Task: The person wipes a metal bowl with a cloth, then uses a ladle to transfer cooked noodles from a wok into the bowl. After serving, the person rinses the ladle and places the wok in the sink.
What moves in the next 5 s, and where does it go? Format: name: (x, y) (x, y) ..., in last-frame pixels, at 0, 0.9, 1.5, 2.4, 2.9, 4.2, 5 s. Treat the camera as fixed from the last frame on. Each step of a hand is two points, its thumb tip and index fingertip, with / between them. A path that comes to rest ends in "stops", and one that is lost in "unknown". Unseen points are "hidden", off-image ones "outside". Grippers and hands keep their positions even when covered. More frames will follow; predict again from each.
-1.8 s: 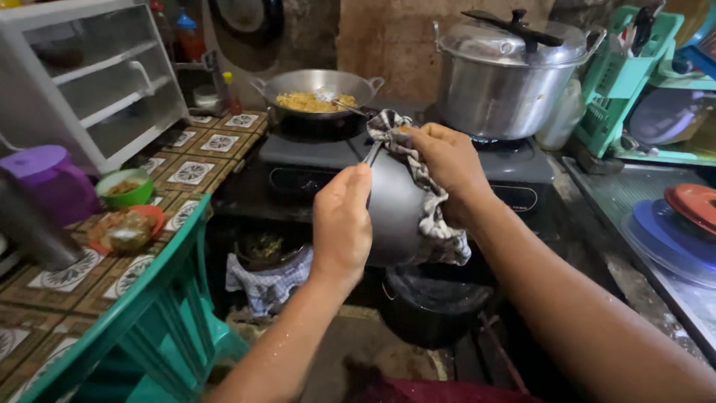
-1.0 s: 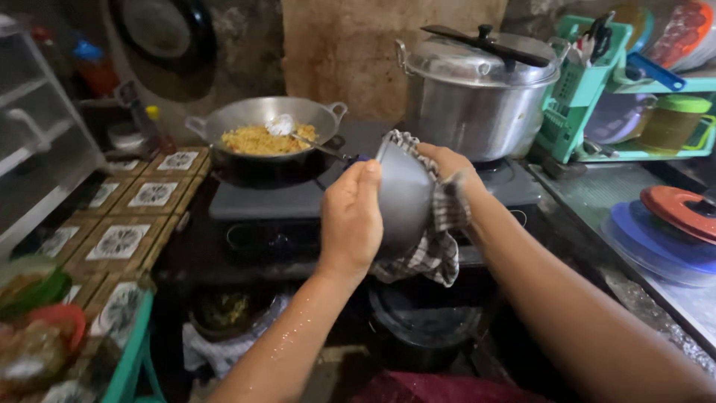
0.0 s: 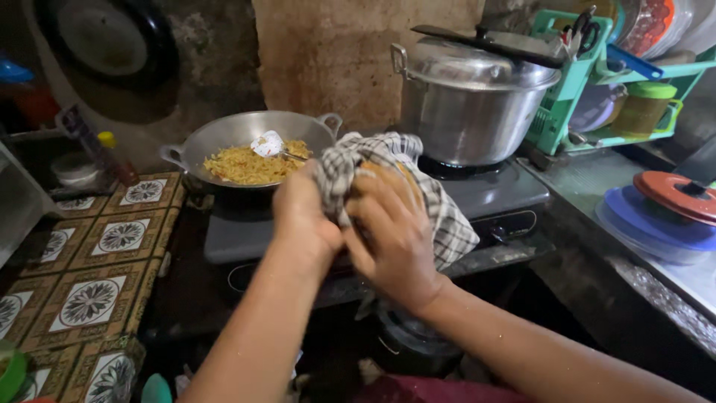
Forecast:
grey bowl: hidden (429, 250) (424, 226) (420, 204) (412, 206) (393, 182) (386, 186)
checkered cloth: (386, 174) (434, 203) (453, 203) (405, 244) (397, 249) (376, 213) (376, 234)
left hand: (324, 160)/(339, 155) (413, 184)/(416, 182) (420, 160)/(374, 154) (379, 187)/(375, 169) (375, 189)/(378, 174) (383, 198)/(328, 186) (352, 187)/(356, 175)
right hand: (352, 224)/(357, 212) (419, 148)/(414, 161) (470, 138)/(462, 159) (412, 252)/(409, 235) (415, 246)/(411, 233) (388, 260)/(386, 238) (413, 264)/(384, 244)

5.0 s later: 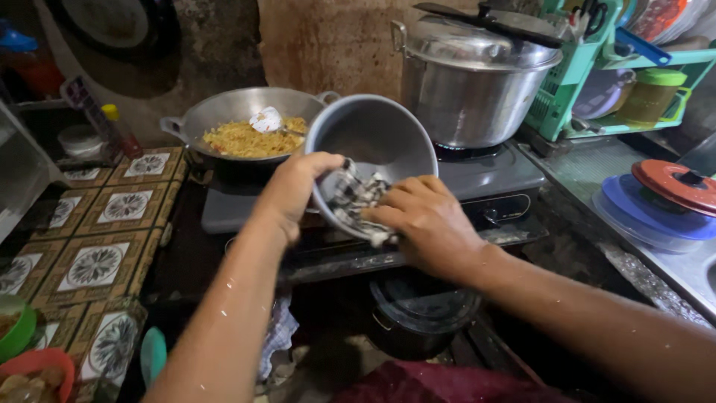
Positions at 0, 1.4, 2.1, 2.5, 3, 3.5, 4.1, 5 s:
grey bowl: (373, 157) (374, 253) (371, 243) (377, 249) (351, 202) (383, 179) (401, 198) (356, 221)
checkered cloth: (360, 204) (363, 194) (368, 158) (364, 176) (401, 150) (352, 226) (367, 227) (342, 213)
left hand: (338, 156)/(345, 147) (348, 179)/(370, 160) (328, 183)/(345, 155) (339, 185)/(356, 151) (316, 161)/(322, 147) (326, 153)/(343, 155) (337, 169)/(341, 161) (326, 176)/(331, 165)
right hand: (397, 234)/(368, 213) (368, 178)/(369, 153) (391, 157)/(384, 127) (374, 170)/(360, 136) (417, 114)/(404, 121) (362, 223)/(355, 216) (340, 184)/(333, 183) (363, 238)/(350, 218)

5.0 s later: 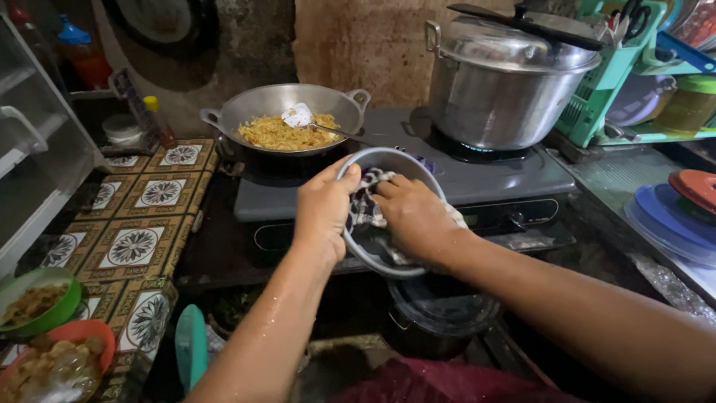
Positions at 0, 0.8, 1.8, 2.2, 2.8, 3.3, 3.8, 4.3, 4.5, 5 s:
grey bowl: (386, 213) (364, 179) (373, 189) (377, 186) (398, 203) (317, 199) (281, 157) (244, 141) (230, 133) (207, 83)
checkered cloth: (371, 204) (346, 220) (352, 234) (361, 215) (353, 201) (355, 185) (444, 139) (430, 124) (409, 66) (281, 165)
left hand: (360, 167)/(364, 156) (340, 179)/(332, 171) (336, 180)/(338, 176) (333, 173)/(351, 171) (327, 194)/(333, 183) (287, 164)/(318, 188) (239, 137)/(265, 158) (210, 132)/(216, 151) (203, 129)/(218, 141) (212, 127)/(236, 117)
right hand: (391, 230)/(379, 209) (358, 246)/(356, 223) (347, 258)/(347, 231) (370, 228)/(373, 205) (347, 165)/(351, 160) (351, 175)/(349, 164) (446, 111)/(450, 103) (440, 85)/(443, 83) (419, 27)/(417, 23) (271, 119)/(263, 116)

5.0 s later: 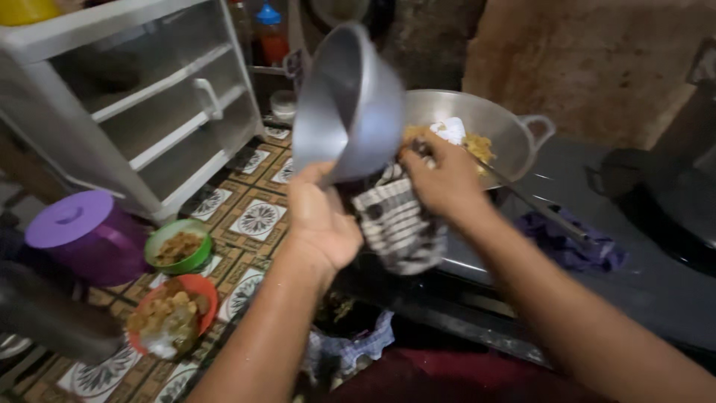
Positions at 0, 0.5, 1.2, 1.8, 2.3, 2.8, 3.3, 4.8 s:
grey bowl: (347, 110) (292, 109) (137, 191) outside outside outside outside (353, 242)
checkered cloth: (401, 218) (313, 240) (366, 278) outside outside outside outside hidden
left hand: (336, 162)/(366, 153) (267, 179)/(284, 176) (91, 261)/(173, 237) outside outside outside outside (313, 283)/(335, 266)
right hand: (408, 158)/(400, 150) (367, 164)/(336, 179) (488, 83)/(479, 68) (327, 387)/(328, 342) outside (256, 389)/(244, 377) outside/(186, 396) (499, 199)/(505, 168)

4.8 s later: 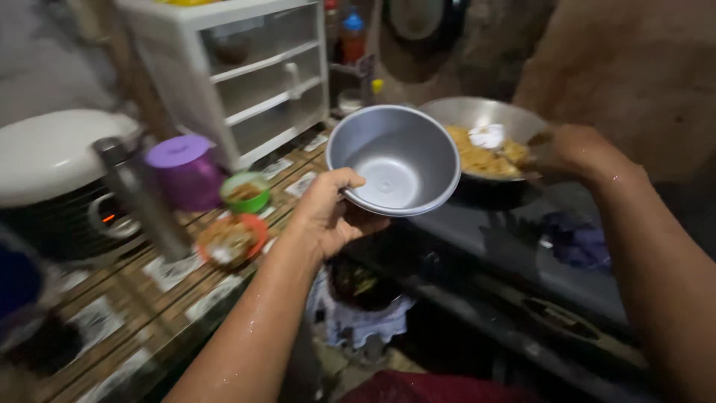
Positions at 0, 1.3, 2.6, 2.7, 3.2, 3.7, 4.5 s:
grey bowl: (393, 160) (421, 102) (456, 103) (457, 96) (443, 95) (401, 91) (413, 106)
long metal ladle: (515, 159) (531, 139) (550, 58) (541, 70) (559, 59) (548, 126) (533, 104)
cooked yellow noodles: (487, 157) (476, 132) (473, 44) (466, 59) (448, 94) (406, 91) (472, 105)
left hand: (360, 177)/(375, 180) (410, 100)/(409, 110) (452, 83)/(432, 102) (451, 80)/(443, 94) (435, 91)/(429, 99) (396, 86)/(393, 96) (408, 96)/(400, 111)
right hand: (513, 170)/(525, 150) (584, 154)/(570, 153) (654, 72)/(644, 65) (625, 89)/(616, 77) (666, 86)/(655, 76) (596, 114)/(601, 121) (608, 112)/(600, 114)

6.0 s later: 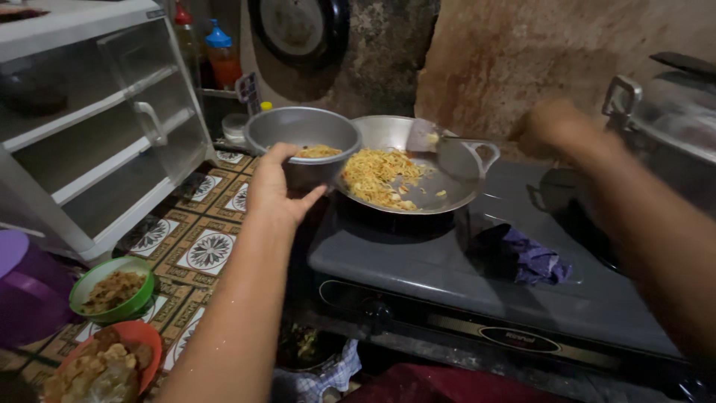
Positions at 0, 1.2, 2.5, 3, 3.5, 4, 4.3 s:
grey bowl: (303, 146) (331, 144) (340, 145) (298, 153) (292, 156) (336, 152) (354, 155)
long metal ladle: (464, 139) (480, 100) (451, 88) (471, 165) (437, 183) (473, 95) (453, 113)
cooked yellow noodles: (315, 152) (399, 98) (340, 144) (301, 150) (293, 155) (336, 152) (361, 126)
left hand: (294, 146)/(295, 147) (325, 147)/(300, 153) (326, 147)/(322, 148) (287, 154)/(286, 153) (282, 158)/(280, 157) (328, 153)/(322, 155) (342, 149)/(337, 148)
right hand: (526, 149)/(517, 137) (583, 97)/(570, 99) (574, 113)/(560, 103) (525, 167)/(514, 159) (514, 192)/(499, 180) (584, 91)/(571, 90) (562, 117)/(546, 105)

